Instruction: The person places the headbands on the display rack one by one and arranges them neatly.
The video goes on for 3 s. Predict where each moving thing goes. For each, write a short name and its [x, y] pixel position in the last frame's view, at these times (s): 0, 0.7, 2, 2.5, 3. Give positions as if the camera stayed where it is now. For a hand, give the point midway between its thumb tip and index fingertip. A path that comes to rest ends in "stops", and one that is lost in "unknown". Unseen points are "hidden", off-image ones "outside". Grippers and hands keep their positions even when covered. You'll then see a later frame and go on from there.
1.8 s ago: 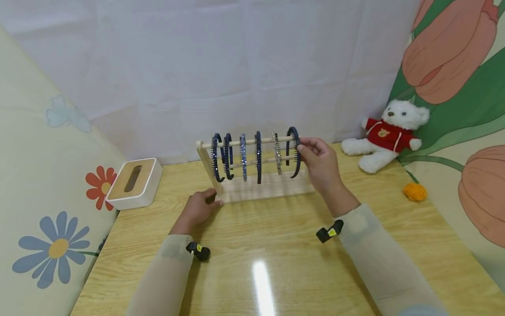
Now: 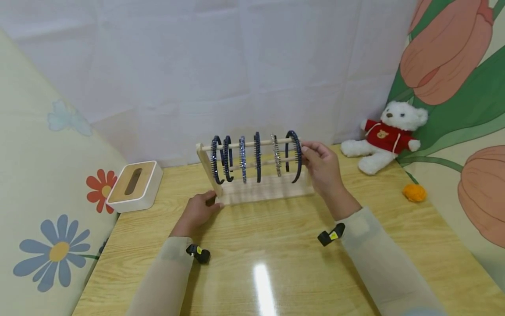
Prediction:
right hand: [285, 147] [284, 133] [280, 138] [285, 137] [296, 151]

